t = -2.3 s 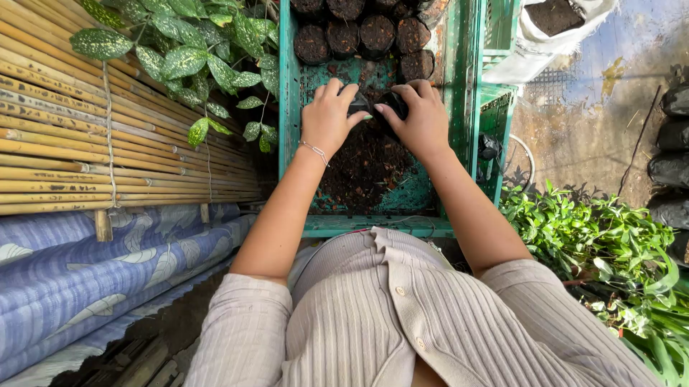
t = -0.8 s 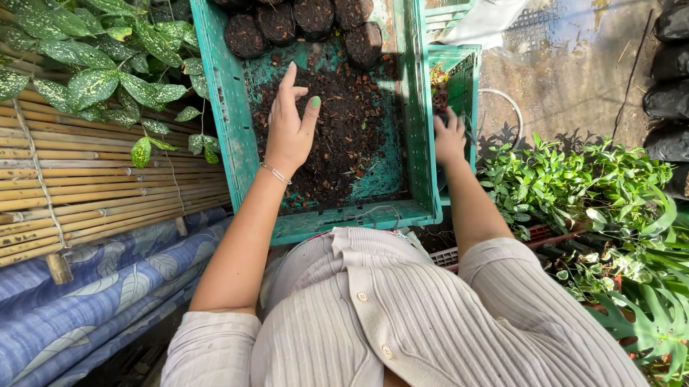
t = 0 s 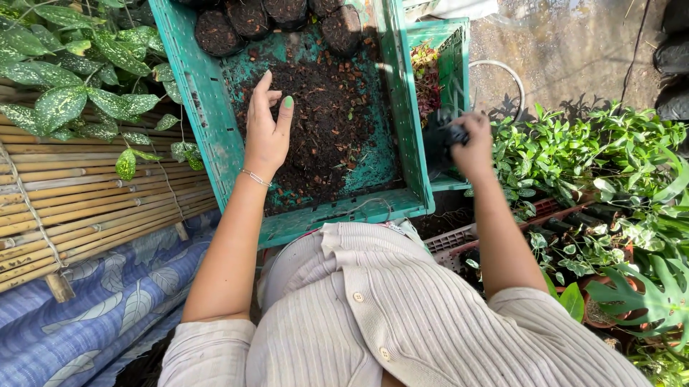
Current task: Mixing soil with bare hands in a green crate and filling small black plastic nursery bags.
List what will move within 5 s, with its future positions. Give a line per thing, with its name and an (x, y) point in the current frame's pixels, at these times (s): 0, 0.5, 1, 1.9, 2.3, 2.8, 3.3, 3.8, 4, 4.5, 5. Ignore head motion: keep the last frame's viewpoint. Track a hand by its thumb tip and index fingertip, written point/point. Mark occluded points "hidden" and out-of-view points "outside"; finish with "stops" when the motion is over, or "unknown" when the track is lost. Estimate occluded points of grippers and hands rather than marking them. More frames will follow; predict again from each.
black plastic nursery bag: (444, 140) (440, 139) (434, 127) hidden hidden hidden hidden hidden hidden hidden hidden
black plastic nursery bag: (450, 137) (443, 137) (436, 124) hidden hidden hidden hidden hidden hidden hidden hidden
black plastic nursery bag: (341, 31) (341, 31) (341, 31) (341, 31) (336, 30) (347, 35) (303, 63) (296, 96) (298, 96) (298, 90) (269, 110)
black plastic nursery bag: (326, 4) (326, 4) (326, 4) (326, 4) (326, 4) (326, 4) (326, 4) outside outside (334, 51) (283, 113)
left hand: (290, 100)/(269, 72) (291, 104)/(272, 80) (301, 111)/(296, 102) (347, 97)/(337, 80) (323, 75)/(309, 60) (303, 58)/(299, 64) (285, 56)/(275, 38) (294, 104)/(274, 64) (290, 101)/(278, 72) (281, 96)/(273, 75) (260, 111)/(250, 107)
right hand: (458, 142)/(456, 124) (411, 155)/(414, 140) (434, 137)/(435, 128) (448, 94)/(449, 90) (334, 35)/(348, 38) (364, 30)/(367, 39) (314, 38)/outside (344, 5)/(340, 10) (356, 4)/(350, 11) (361, 35)/(320, 36) (269, 118)/(275, 99)

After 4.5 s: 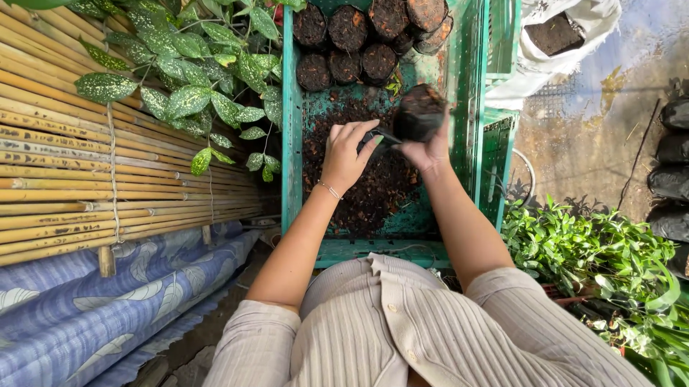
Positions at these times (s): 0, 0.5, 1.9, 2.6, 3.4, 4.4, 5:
black plastic nursery bag: (379, 137) (343, 151) (542, 173) hidden hidden hidden hidden
black plastic nursery bag: (420, 113) (375, 153) (551, 170) hidden hidden hidden hidden
black plastic nursery bag: (389, 17) (389, 17) (389, 17) (389, 17) (389, 17) (411, 29) (346, 145)
left hand: (379, 139)/(376, 122) (352, 147)/(341, 142) (478, 177)/(484, 144) (458, 171)/(457, 136) (412, 154)/(405, 138) (361, 137)/(355, 128) (316, 134)/(343, 133)
right hand: (451, 107)/(410, 98) (364, 155)/(372, 140) (542, 180)/(559, 179) (448, 219)/(452, 209) (540, 147)/(545, 152) (431, 41)/(426, 55) (376, 77)/(380, 97)

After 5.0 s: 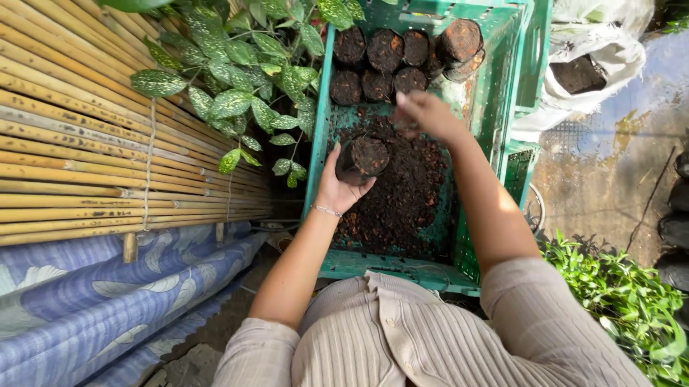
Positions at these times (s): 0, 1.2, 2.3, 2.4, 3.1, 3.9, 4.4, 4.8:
black plastic nursery bag: (363, 159) (424, 169) (446, 181) (447, 182) (440, 182) (437, 185) (434, 178) (437, 176)
black plastic nursery bag: (384, 49) (460, 155) (469, 190) (466, 189) (468, 189) (480, 191) (474, 189) (472, 189)
left hand: (336, 146)/(361, 146) (391, 145)/(424, 138) (436, 190)/(431, 157) (439, 190)/(429, 162) (434, 193)/(423, 157) (425, 198)/(422, 160) (426, 184)/(419, 156) (436, 188)/(412, 149)
right hand: (401, 97)/(401, 116) (484, 153)/(502, 123) (448, 194)/(457, 170) (444, 194)/(453, 171) (447, 192)/(455, 170) (460, 190)/(467, 173) (463, 192)/(469, 171) (461, 185)/(478, 162)

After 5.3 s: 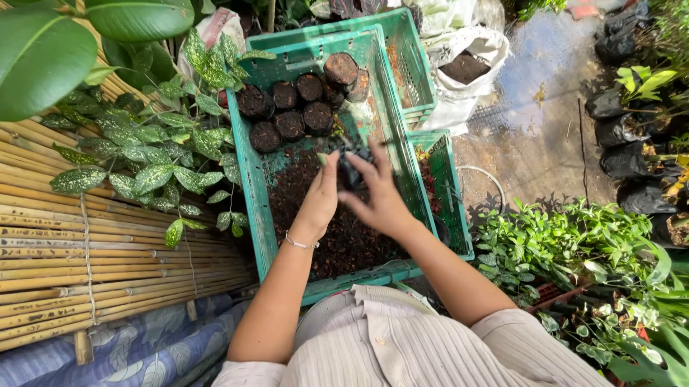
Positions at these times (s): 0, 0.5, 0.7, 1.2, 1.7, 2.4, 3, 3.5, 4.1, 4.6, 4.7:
black plastic nursery bag: (347, 172) (461, 171) (448, 195) hidden hidden hidden hidden hidden hidden hidden hidden
black plastic nursery bag: (354, 170) (466, 171) (451, 197) hidden hidden hidden hidden hidden hidden hidden hidden
black plastic nursery bag: (254, 102) (254, 102) (254, 102) (254, 102) (254, 102) (222, 103) (237, 157) (238, 186) (238, 179) (271, 204) (266, 206)
black plastic nursery bag: (318, 117) (318, 117) (318, 117) (318, 117) (318, 117) (318, 117) (318, 117) (308, 120) (315, 136) (338, 188) (337, 189)
left hand: (324, 160)/(338, 152) (364, 172)/(384, 177) (387, 190)/(394, 191) (345, 190)/(347, 194) (327, 195)/(326, 197) (283, 206)/(284, 204) (239, 174)/(275, 171) (239, 190)/(263, 184) (233, 180)/(271, 170) (265, 189)/(302, 180) (254, 189)/(292, 184)
right hand: (342, 197)/(350, 157) (470, 184)/(483, 173) (455, 208)/(454, 194) (400, 246)/(400, 240) (425, 131)/(430, 134) (240, 104)/(255, 112) (294, 148)/(304, 159) (315, 122)/(322, 131) (336, 131)/(328, 130) (355, 169)/(325, 171) (360, 166)/(331, 168)

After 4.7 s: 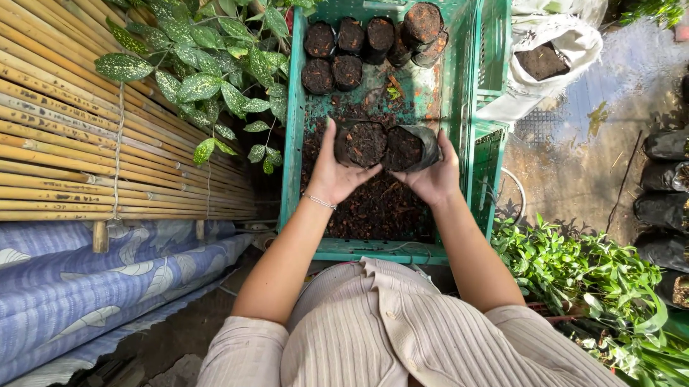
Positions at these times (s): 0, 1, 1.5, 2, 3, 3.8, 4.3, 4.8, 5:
black plastic nursery bag: (361, 144) (372, 156) (367, 157) (364, 141) (419, 166) (478, 208) hidden hidden hidden
black plastic nursery bag: (410, 148) (392, 156) (389, 163) (406, 148) (420, 167) (476, 210) hidden hidden hidden
left hand: (329, 123)/(362, 129) (363, 164)/(377, 144) (371, 173)/(363, 142) (379, 157)/(354, 129) (405, 149)/(408, 148) (411, 143)/(403, 125) (356, 144)/(349, 132) (336, 142)/(332, 135) (331, 141)/(328, 136)
right hand: (444, 131)/(409, 125) (381, 169)/(387, 152) (389, 162)/(391, 150) (400, 149)/(408, 122) (408, 178)/(419, 140) (460, 220)/(459, 214) (450, 212)/(451, 220) (428, 67)/(435, 63) (361, 60)/(370, 68)

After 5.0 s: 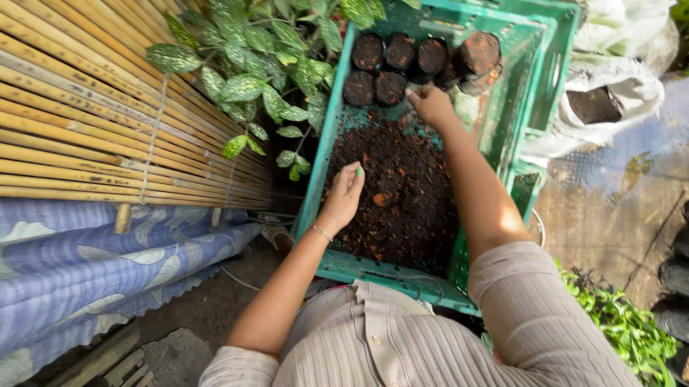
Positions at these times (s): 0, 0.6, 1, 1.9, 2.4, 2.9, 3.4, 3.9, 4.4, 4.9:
black plastic nursery bag: (391, 88) (417, 98) (491, 123) (479, 185) (441, 209) (421, 217) (426, 212) (439, 221) (451, 213) (556, 254)
black plastic nursery bag: (358, 88) (358, 88) (370, 106) (396, 174) (380, 204) (388, 212) (395, 197) (405, 196) (449, 210) (556, 257)
left hand: (362, 174)/(359, 164) (374, 146)/(368, 145) (370, 113)/(376, 125) (373, 184)/(378, 151) (368, 209)/(390, 197) (396, 214)/(389, 196) (399, 204)/(398, 185) (405, 202)/(405, 175) (455, 211)/(443, 174) (463, 211)/(456, 176)
right hand: (407, 91)/(414, 99) (435, 95)/(427, 97) (523, 132)/(499, 113) (503, 186)/(478, 167) (481, 205)/(458, 182) (409, 224)/(422, 199) (417, 213)/(424, 198) (434, 222)/(435, 208) (428, 240)/(461, 200) (557, 256)/(582, 251)

